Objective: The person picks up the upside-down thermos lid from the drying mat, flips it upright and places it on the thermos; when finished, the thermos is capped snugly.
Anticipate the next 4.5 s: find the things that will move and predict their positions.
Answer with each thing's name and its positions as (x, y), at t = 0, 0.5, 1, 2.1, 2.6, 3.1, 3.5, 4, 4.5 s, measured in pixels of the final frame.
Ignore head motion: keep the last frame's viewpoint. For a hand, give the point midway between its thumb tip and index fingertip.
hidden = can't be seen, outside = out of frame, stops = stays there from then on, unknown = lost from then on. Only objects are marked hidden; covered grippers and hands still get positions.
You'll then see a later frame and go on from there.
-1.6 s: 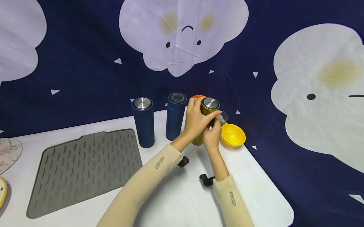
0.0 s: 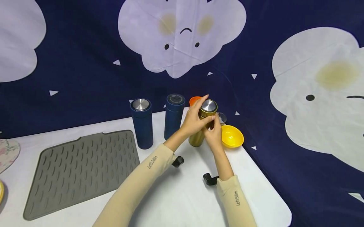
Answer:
left hand: (212, 106) (212, 106) (210, 107) (202, 109) (205, 109) (215, 110) (208, 108) (207, 108) unknown

